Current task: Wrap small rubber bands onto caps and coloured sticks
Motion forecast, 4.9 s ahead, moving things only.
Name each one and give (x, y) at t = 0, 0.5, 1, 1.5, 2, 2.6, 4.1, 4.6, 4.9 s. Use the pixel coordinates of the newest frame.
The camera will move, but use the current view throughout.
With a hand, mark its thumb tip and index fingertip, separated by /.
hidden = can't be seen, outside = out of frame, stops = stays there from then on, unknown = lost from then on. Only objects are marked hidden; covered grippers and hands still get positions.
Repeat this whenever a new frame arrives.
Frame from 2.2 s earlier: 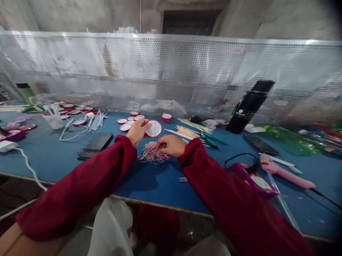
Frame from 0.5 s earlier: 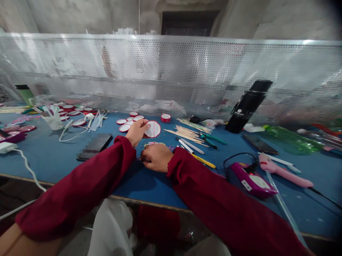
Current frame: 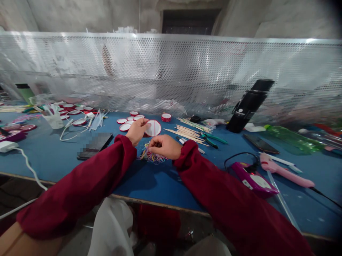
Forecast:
white cap with red rim: (153, 129) (153, 129) (153, 129) (156, 132) (157, 135) (158, 134) (160, 134) (160, 133) (159, 131)
small yellow rubber band: hidden hidden (152, 152) (160, 130) (159, 130) (164, 126) (162, 134) (162, 133) (161, 131)
left hand: (152, 124)/(151, 123) (152, 125)/(151, 124) (152, 125)/(151, 124) (156, 131)/(156, 130) (159, 132)/(157, 134) (159, 131)/(159, 132) (160, 133)/(154, 125) (160, 132)/(155, 123) (158, 129)/(152, 121)
right hand: (149, 150)/(150, 150) (156, 151)/(155, 151) (153, 152)/(152, 152) (161, 130)/(163, 132) (159, 132)/(161, 135) (160, 130)/(159, 113) (154, 148)/(158, 124) (154, 146)/(159, 124) (153, 143)/(160, 122)

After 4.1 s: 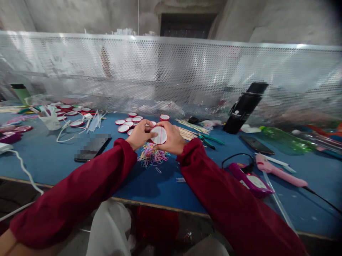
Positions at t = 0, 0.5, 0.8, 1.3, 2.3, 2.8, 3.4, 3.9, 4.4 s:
white cap with red rim: (158, 135) (158, 134) (157, 132) (158, 132) (158, 132) (155, 131) (155, 133) (151, 128) (152, 128)
left hand: (158, 134)/(152, 127) (158, 133)/(153, 125) (157, 131)/(151, 122) (157, 131)/(151, 123) (157, 131)/(156, 123) (155, 131)/(155, 123) (154, 130)/(154, 129) (150, 126)/(148, 125) (150, 126)/(150, 124)
right hand: (152, 149)/(156, 126) (153, 148)/(157, 125) (152, 144)/(158, 124) (150, 143)/(157, 125) (155, 136)/(157, 128) (164, 123)/(163, 130) (161, 127)/(162, 132) (148, 151)/(147, 150) (148, 150)/(147, 151)

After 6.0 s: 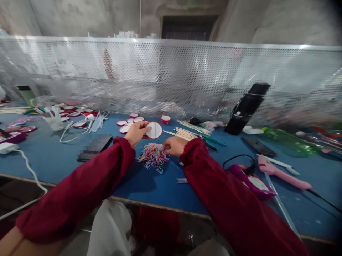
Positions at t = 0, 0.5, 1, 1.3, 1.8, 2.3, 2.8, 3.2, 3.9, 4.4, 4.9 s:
right hand: (166, 152)/(164, 151) (168, 147)/(165, 147) (167, 152)/(165, 152) (167, 152)/(165, 152) (165, 146)/(163, 146) (170, 145)/(163, 145) (169, 146)/(164, 148) (169, 146)/(164, 147) (168, 146)/(164, 145) (170, 147)/(166, 147) (172, 148)/(170, 147)

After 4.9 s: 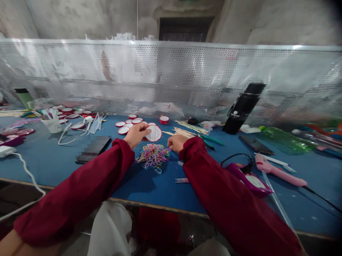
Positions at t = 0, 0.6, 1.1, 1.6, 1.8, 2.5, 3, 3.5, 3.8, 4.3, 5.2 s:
white cap with red rim: (153, 134) (154, 134) (158, 141) (158, 140) (158, 144) (159, 139) (160, 140) (154, 143) (155, 142) (153, 133) (156, 139)
small pink rubber band: hidden (162, 133) (158, 131) (157, 130) (158, 134) (159, 129) (161, 131) (159, 135) (159, 126) hidden hidden
left hand: (152, 131)/(151, 130) (154, 132)/(153, 131) (159, 139)/(160, 135) (158, 137)/(159, 135) (159, 141)/(160, 139) (158, 136)/(161, 131) (159, 137)/(162, 133) (155, 138)/(156, 137) (157, 136)/(158, 134) (154, 130)/(151, 129) (159, 135)/(155, 135)
right hand: (171, 148)/(169, 147) (163, 135)/(165, 134) (160, 134)/(161, 131) (159, 137)/(159, 131) (159, 136)/(160, 131) (161, 131)/(161, 128) (162, 136)/(160, 133) (174, 131)/(174, 133) (169, 125)/(164, 120) (151, 150)/(156, 123) (149, 151)/(153, 129)

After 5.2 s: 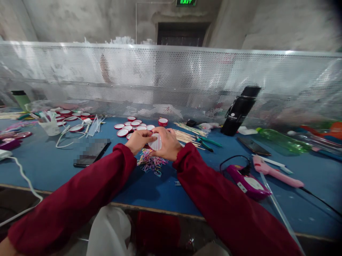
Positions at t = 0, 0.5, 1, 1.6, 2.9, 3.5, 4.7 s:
white cap with red rim: (156, 142) (156, 140) (156, 140) (157, 137) (155, 135) stops
left hand: (158, 137)/(155, 138) (157, 137)/(156, 137) (157, 137)/(153, 134) (156, 135)/(148, 131) (153, 132)/(149, 128) stops
right hand: (149, 154)/(152, 132) (149, 154)/(152, 132) (150, 153)/(153, 132) (149, 152)/(161, 117) (156, 138)/(156, 124) (158, 139)/(155, 126) (157, 135)/(159, 131)

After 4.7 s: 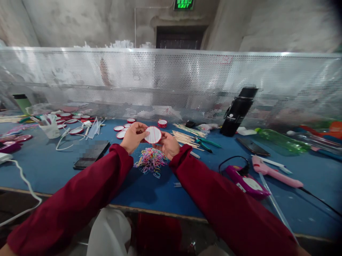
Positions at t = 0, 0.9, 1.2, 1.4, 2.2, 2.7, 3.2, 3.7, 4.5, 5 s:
white cap with red rim: (153, 135) (151, 139) (150, 140) (151, 140) stops
left hand: (150, 133)/(147, 128) (152, 133)/(151, 131) (149, 133)/(148, 132) (150, 133)/(149, 132) (151, 136)/(150, 136) stops
right hand: (156, 137)/(158, 132) (154, 137)/(155, 140) (155, 136)/(153, 138) (156, 136)/(153, 134) (157, 135)/(156, 139) (157, 136)/(156, 139) (156, 137)/(156, 139) (157, 137)/(157, 134) (157, 137)/(158, 136) (157, 137)/(159, 137)

